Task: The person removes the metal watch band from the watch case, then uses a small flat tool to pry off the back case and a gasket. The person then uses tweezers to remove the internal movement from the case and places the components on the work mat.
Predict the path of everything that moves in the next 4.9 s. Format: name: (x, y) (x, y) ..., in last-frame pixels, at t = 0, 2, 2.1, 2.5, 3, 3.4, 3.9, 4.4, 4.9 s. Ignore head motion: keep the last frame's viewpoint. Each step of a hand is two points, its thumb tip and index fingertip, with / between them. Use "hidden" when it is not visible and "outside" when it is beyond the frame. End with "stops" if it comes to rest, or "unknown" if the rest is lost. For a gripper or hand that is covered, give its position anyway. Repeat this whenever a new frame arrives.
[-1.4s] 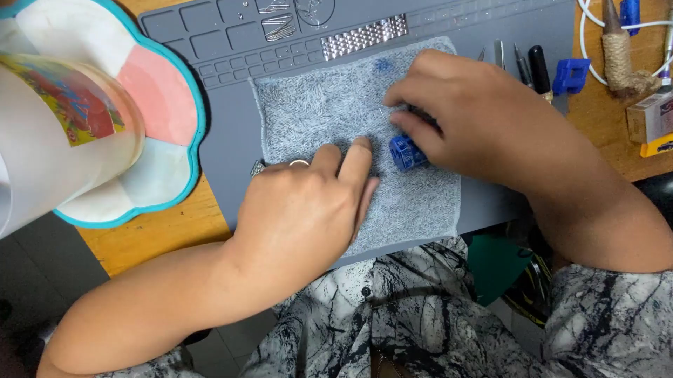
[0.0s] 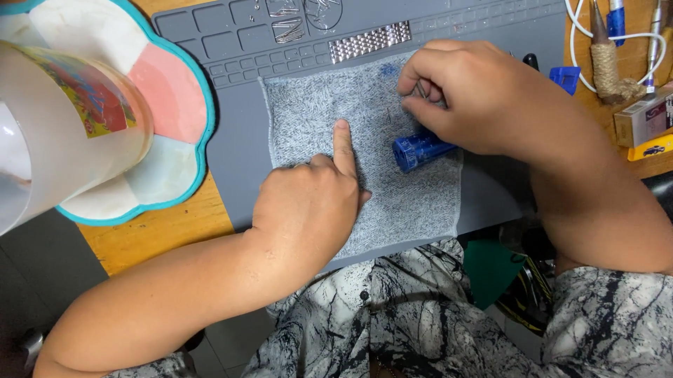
silver watch case: hidden hidden (340, 197) (356, 157) (333, 127) (379, 105) (381, 117) (375, 92) (368, 129)
metal link watch band: hidden (347, 224) (343, 232) (364, 187) (385, 153) (446, 87) (453, 93) (432, 89) (414, 117)
thin metal pin: (421, 89) hidden hidden hidden outside stops
left hand: (363, 193)/(343, 125) (404, 144)/(336, 210) (368, 90)/(339, 184) (375, 121)/(386, 121) (345, 120)/(348, 85) (386, 111)/(394, 87) (385, 120)/(399, 99) (365, 101)/(390, 74) (401, 142)/(388, 120)

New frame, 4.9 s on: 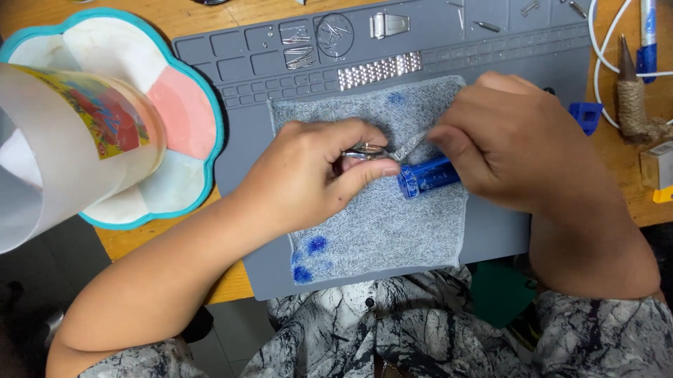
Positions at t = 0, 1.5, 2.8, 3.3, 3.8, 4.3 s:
silver watch case: (365, 152) (368, 137) (370, 136) (372, 136) hidden hidden
metal link watch band: (412, 144) (381, 133) (380, 134) (382, 135) (376, 136) hidden
left hand: (394, 170)/(385, 145) (381, 132)/(366, 132) (380, 133)/(366, 134) (380, 134)/(367, 134) (379, 137)/(367, 137) (383, 139)/(371, 138)
right hand: (433, 128)/(460, 147) (395, 135)/(398, 138) (398, 126)/(396, 138) (397, 128)/(395, 137) (402, 132)/(389, 144) (387, 140)/(393, 138)

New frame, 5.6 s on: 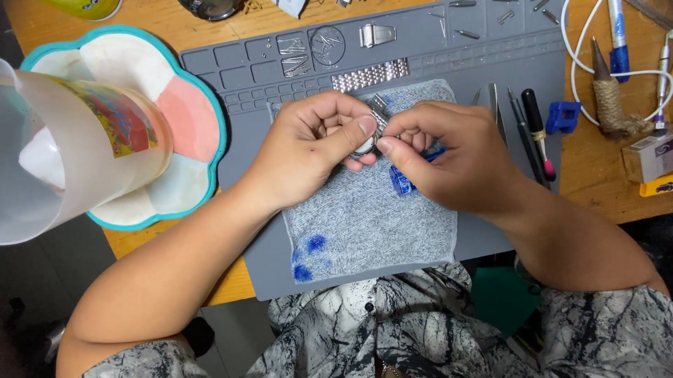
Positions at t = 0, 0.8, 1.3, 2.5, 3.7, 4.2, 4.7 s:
silver watch case: (364, 142) (375, 140) (369, 160) (354, 145) hidden (333, 134) (345, 128)
metal link watch band: (379, 113) (381, 123) (349, 115) (387, 133) (395, 152) (403, 116) (368, 84)
small metal punch bit: hidden (457, 31) (460, 48) hidden (476, 62) stops
left hand: (372, 125)/(375, 128) (379, 142)/(373, 143) (374, 161)/(365, 160) (372, 144)/(367, 138) (381, 153)/(369, 173) (374, 130)/(354, 142) (338, 91)/(323, 103)
right hand: (385, 141)/(388, 145) (468, 48)/(468, 66) (446, 40)/(457, 54) (395, 135)/(407, 133) (411, 147)/(403, 132) (429, 115)/(429, 96) (402, 84)/(395, 73)

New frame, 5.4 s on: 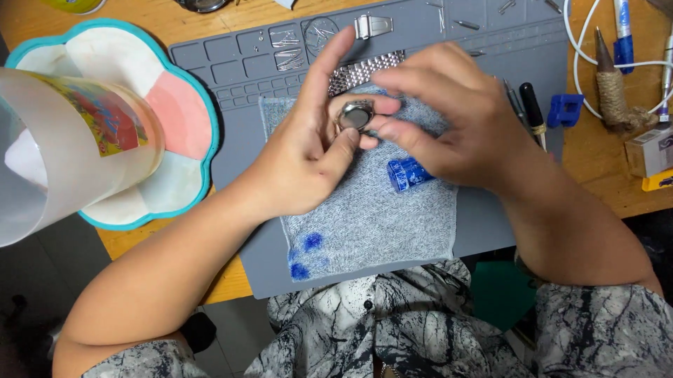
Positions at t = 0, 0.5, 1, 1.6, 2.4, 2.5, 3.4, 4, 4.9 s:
silver watch case: (356, 116) (367, 110) (373, 108) (377, 121) (381, 120) (383, 123) (390, 126) (384, 124) (373, 124)
blue cylindrical band holder: (411, 172) (414, 177) (632, 72) (621, 112) (598, 140) stops
left hand: (358, 131)/(345, 39) (369, 122)/(377, 100) (367, 119)/(384, 96) (358, 120)/(384, 114) (375, 129)/(390, 108) (377, 132)/(390, 117) (392, 141)/(387, 135) (385, 134)/(380, 135) (355, 118)/(391, 118)
right hand: (390, 112)/(380, 80) (406, 204)/(398, 162) (579, 98)/(603, 55) (593, 111)/(634, 67) (392, 126)/(390, 107) (394, 126)/(397, 118) (407, 123)/(413, 122) (397, 123)/(403, 124) (525, 113)/(544, 95)

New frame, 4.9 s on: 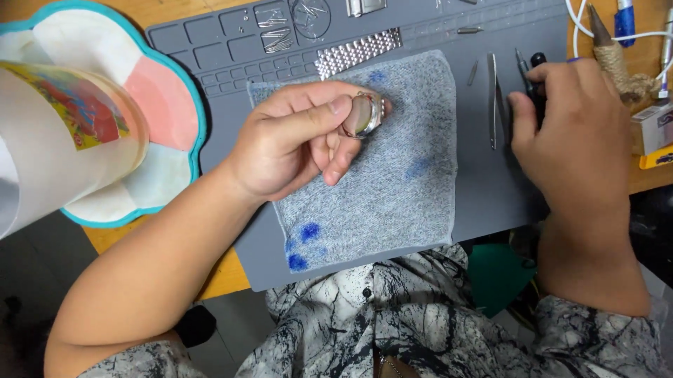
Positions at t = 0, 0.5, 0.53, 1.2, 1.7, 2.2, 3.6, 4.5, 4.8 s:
silver watch case: (364, 113) (363, 124) (363, 124) (352, 113) (353, 115) (356, 119) (345, 108) (349, 110) (344, 115)
black-handled flat pry tool: (525, 73) (534, 76) (537, 79) (522, 110) (494, 138) (470, 170) (466, 162) (460, 164) (451, 166)
left hand: (345, 108)/(383, 107) (347, 122)/(381, 113) (347, 121)/(381, 113) (359, 118)/(365, 97) (357, 118)/(359, 100) (349, 123)/(357, 111) (338, 99)/(366, 94) (342, 101)/(369, 93) (330, 94)/(363, 103)
right hand: (520, 98)/(539, 78) (540, 102)/(544, 70) (544, 101)/(549, 67) (474, 110)/(477, 68) (453, 145)/(430, 117) (433, 171)/(418, 148) (420, 169)/(410, 134) (405, 160)/(398, 132) (396, 154)/(385, 143)

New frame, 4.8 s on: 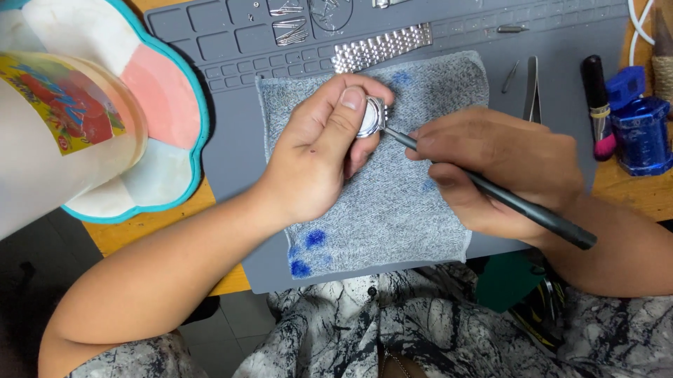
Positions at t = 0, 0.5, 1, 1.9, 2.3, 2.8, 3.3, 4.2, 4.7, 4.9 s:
black-handled flat pry tool: (496, 191) (489, 199) (486, 202) (482, 199) (479, 199) (469, 212) (496, 198) (475, 199) (464, 206) (462, 206)
left hand: (356, 92)/(392, 104) (355, 102)/(383, 116) (360, 104)/(387, 116) (358, 101)/(386, 118) (355, 100)/(384, 115) (361, 106)/(387, 113) (367, 98)/(402, 107) (364, 96)/(391, 105) (360, 103)/(388, 103) (358, 101)/(387, 102)
right hand: (430, 170)/(417, 154) (422, 172)/(407, 164) (417, 178)/(407, 168) (425, 175)/(407, 160) (418, 169)/(407, 158) (416, 181)/(406, 166) (435, 167)/(414, 166) (420, 170)/(403, 161) (405, 174)/(397, 164) (406, 173)/(394, 163)

